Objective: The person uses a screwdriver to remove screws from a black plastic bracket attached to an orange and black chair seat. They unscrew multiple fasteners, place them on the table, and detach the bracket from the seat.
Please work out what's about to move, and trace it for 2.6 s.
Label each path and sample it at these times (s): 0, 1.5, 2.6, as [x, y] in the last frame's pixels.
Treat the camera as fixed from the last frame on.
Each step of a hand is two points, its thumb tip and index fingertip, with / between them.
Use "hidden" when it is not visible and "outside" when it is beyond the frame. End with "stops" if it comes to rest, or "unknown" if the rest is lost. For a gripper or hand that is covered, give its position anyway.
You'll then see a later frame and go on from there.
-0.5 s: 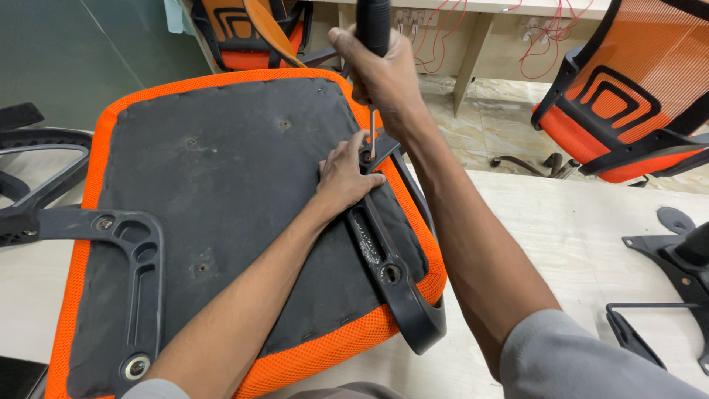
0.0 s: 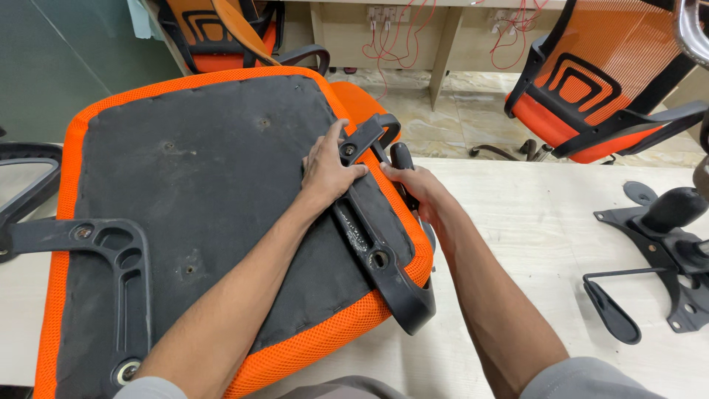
small metal screw: [349, 149] hidden [330, 128]
left hand: [366, 172]/[342, 121] [353, 148]/[346, 146] [336, 118]/[339, 125]
right hand: [384, 168]/[385, 181] [379, 162]/[372, 171] [383, 164]/[372, 172]

